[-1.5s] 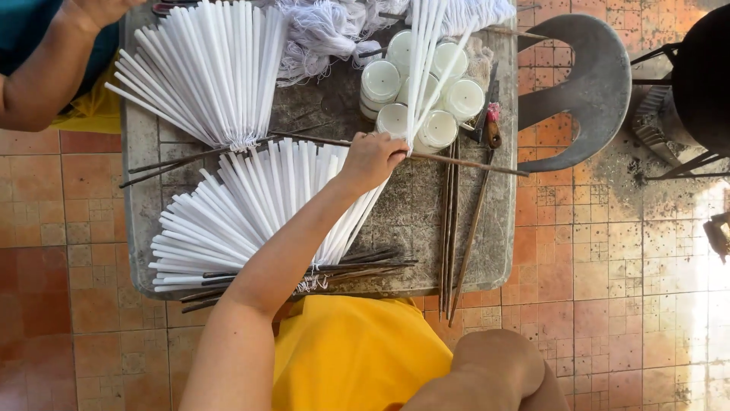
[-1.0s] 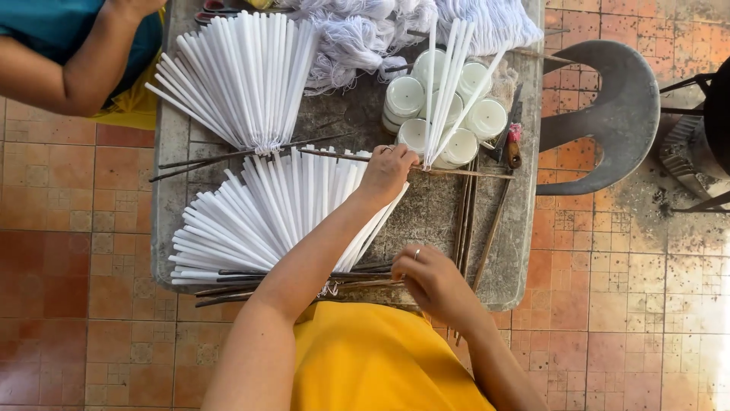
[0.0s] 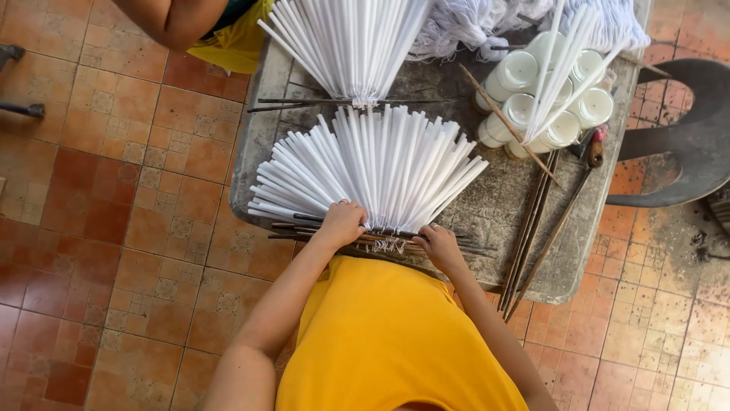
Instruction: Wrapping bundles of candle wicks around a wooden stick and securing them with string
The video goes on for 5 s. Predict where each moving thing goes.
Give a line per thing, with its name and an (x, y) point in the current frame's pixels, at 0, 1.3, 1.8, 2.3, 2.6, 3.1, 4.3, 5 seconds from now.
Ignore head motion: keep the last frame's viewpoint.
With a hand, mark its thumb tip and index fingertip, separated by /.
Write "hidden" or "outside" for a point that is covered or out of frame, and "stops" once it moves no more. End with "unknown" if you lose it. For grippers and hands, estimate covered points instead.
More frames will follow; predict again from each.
fanned pile of white candles on sticks: (371, 177) (353, 180) (356, 178) (375, 180) (383, 174) (372, 178) (354, 197) (354, 197)
left hand: (366, 230)/(360, 225) (325, 254)/(313, 235) (298, 222)/(277, 225) (326, 176)/(303, 170) (338, 170)/(314, 164) (332, 175)/(296, 174) (360, 214)/(345, 210) (355, 227)/(335, 223)
right hand: (414, 239)/(421, 239) (415, 251)/(422, 231) (425, 245)/(427, 232) (426, 257)/(424, 245) (423, 257)/(422, 244) (440, 195)/(472, 194) (418, 232)/(425, 230) (400, 248)/(409, 237)

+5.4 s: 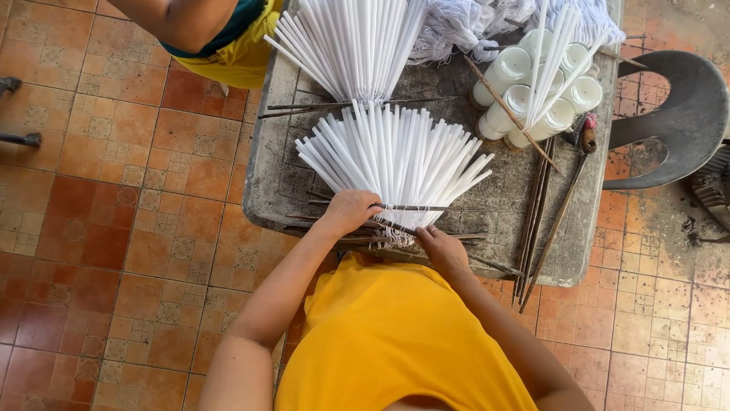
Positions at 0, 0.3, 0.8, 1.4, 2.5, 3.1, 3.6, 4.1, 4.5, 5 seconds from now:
long dark stick with hanging candles: (388, 207) (416, 175) (453, 92) (434, 9) (459, 60) (454, 147) (422, 159) (398, 125) (476, 63) (394, 158)
dark wooden candle stick: (439, 242) (443, 221) (466, 151) (467, 205) hidden hidden hidden hidden hidden (540, 114)
tan wooden candle stick: hidden hidden (477, 166) (459, 227) hidden hidden hidden hidden hidden hidden
left hand: (382, 208)/(375, 208) (388, 174)/(377, 175) (399, 107)/(383, 109) (400, 21)/(376, 24) (406, 76)/(388, 75) (423, 161)/(417, 148) (422, 166)/(415, 145) (399, 140)/(390, 118) (479, 88)/(470, 56) (391, 161)/(396, 151)
right hand: (418, 240)/(415, 231) (439, 220)/(443, 213) (474, 154)/(482, 147) (482, 224)/(484, 221) (415, 246)/(422, 235) (439, 137)/(437, 139) (406, 175)/(415, 130) (416, 248)/(417, 242) (437, 172)/(437, 160) (541, 125)/(549, 116)

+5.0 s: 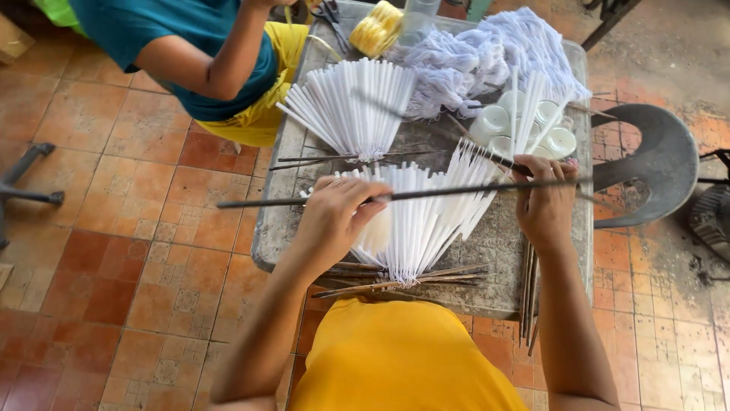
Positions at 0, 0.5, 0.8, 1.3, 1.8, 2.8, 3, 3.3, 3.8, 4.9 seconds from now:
long dark stick with hanging candles: (388, 198) (344, 195) (340, 189) (359, 188) (381, 184) (486, 171) (494, 162) (497, 159) (471, 167) (362, 200)
dark wooden candle stick: (490, 156) (522, 167) (527, 156) (530, 170) (521, 150) (618, 247) (605, 239) (617, 213) (621, 203) hidden
tan wooden candle stick: hidden hidden hidden hidden hidden hidden hidden hidden (427, 279) (460, 134)
left hand: (386, 200)/(389, 191) (356, 195)/(338, 197) (353, 187)/(338, 192) (372, 189)/(358, 190) (383, 190)/(372, 189) (457, 212)/(456, 208) (465, 205)/(464, 204) (473, 201)/(475, 201) (448, 205)/(453, 202) (332, 208)/(328, 203)
right hand: (514, 169)/(519, 161) (512, 190)/(526, 187) (515, 183)/(529, 180) (508, 193)/(514, 185) (506, 190)/(503, 176) (565, 305)/(577, 298) (556, 292)/(562, 288) (552, 269)/(560, 257) (430, 280)/(434, 268) (483, 154)/(482, 147)

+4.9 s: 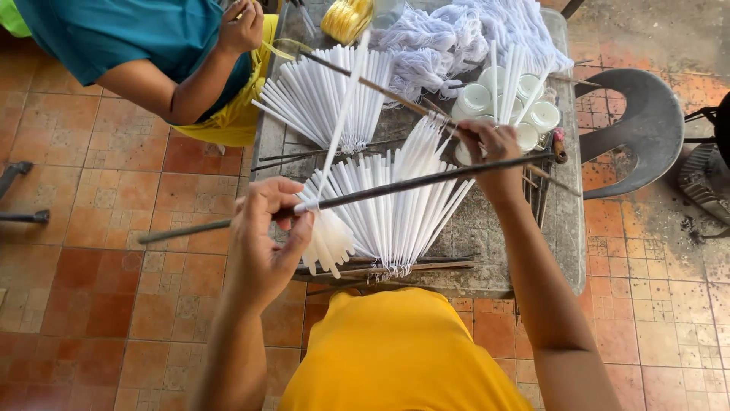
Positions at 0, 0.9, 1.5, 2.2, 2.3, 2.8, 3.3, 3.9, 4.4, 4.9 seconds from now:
long dark stick with hanging candles: (336, 202) (328, 195) (322, 181) (314, 180) (314, 180) (378, 171) (430, 168) (452, 169) (467, 150) (444, 175)
tan wooden candle stick: (439, 119) (482, 112) (474, 113) (457, 137) (454, 143) (395, 131) (453, 191) (563, 234) (574, 213) (574, 213)
left hand: (305, 213)/(301, 208) (323, 199)/(320, 195) (332, 181)/(317, 184) (329, 178)/(313, 180) (333, 178)/(318, 177) (370, 191)/(363, 185) (420, 209)/(416, 205) (433, 205)/(428, 203) (450, 185)/(449, 184) (430, 190)/(428, 191)
right hand: (464, 137)/(462, 131) (510, 123)/(510, 122) (506, 123)/(507, 117) (483, 140)/(482, 134) (477, 142)/(477, 136) (440, 174)/(429, 157) (483, 218)/(476, 202) (564, 264)/(559, 262) (502, 198)/(505, 193) (488, 175)/(482, 180)

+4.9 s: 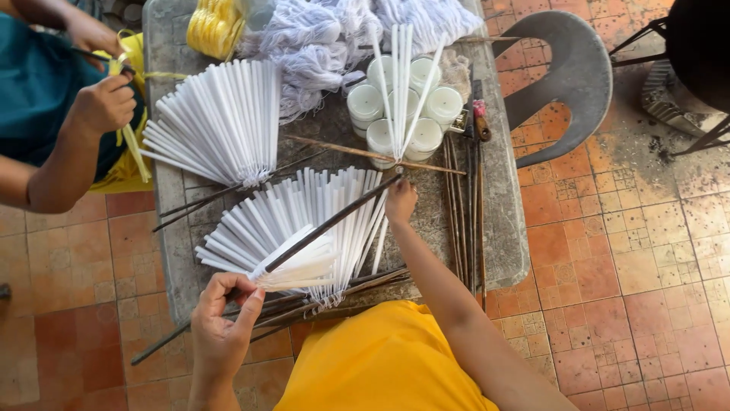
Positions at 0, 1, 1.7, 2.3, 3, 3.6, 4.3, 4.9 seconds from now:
light brown wooden stick: (374, 154) (374, 154) (374, 154) (374, 154) (374, 154) (358, 100) (217, 254) (207, 324)
small bunch of white candles: (403, 89) (403, 89) (403, 89) (403, 89) (403, 89) (384, 100) (300, 278) (268, 300)
long dark stick with hanging candles: (274, 265) (222, 310) (223, 311) (242, 299) (258, 282) (238, 310) (113, 380) (91, 397)
single white candle: (382, 234) (343, 259) (345, 267) (283, 290) hidden hidden hidden hidden
left hand: (256, 291)/(253, 293) (219, 322)/(220, 311) (224, 321)/(224, 311) (236, 310)/(234, 296) (256, 310)/(258, 285) (232, 333)/(231, 322) (114, 390)/(109, 382) (102, 397)/(95, 390)
right hand: (397, 184)/(393, 189) (347, 233)/(341, 198) (356, 235)/(330, 224) (313, 269)/(325, 240) (399, 182)/(404, 175) (397, 140)/(394, 141) (304, 271)/(290, 259) (242, 322)/(225, 318)

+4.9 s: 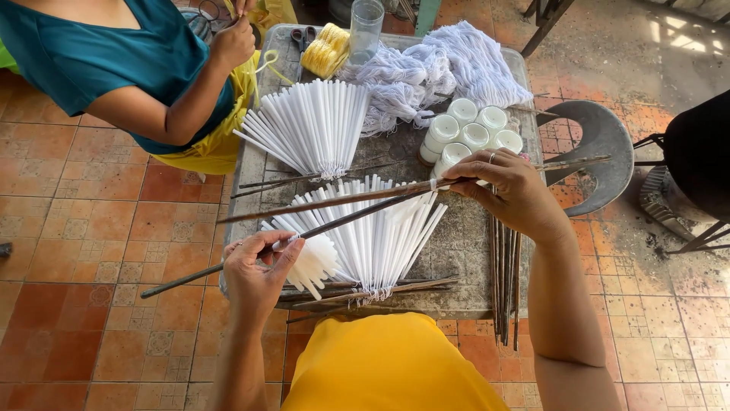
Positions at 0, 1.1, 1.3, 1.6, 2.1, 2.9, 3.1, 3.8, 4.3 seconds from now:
light brown wooden stick: (416, 188) (396, 199) (428, 209) (563, 185) (529, 232) hidden hidden hidden hidden
long dark stick with hanging candles: (291, 241) (426, 211) (436, 204) (445, 193) (437, 181) (338, 52) (331, 87) (330, 164) (331, 164)
left hand: (301, 242)/(292, 238) (420, 245)/(413, 242) (423, 234)/(412, 236) (428, 214)/(416, 223) (426, 201)/(418, 211) (349, 62)/(352, 39) (335, 96)/(334, 85) (335, 168)/(335, 161) (348, 264)/(346, 255)
right hand: (454, 184)/(445, 177) (439, 223)/(441, 213) (471, 222)/(472, 214) (551, 220)/(556, 217) (512, 249)/(523, 249) (387, 38)/(354, 35) (354, 78)/(342, 83) (340, 163)/(349, 163) (394, 255)/(400, 252)

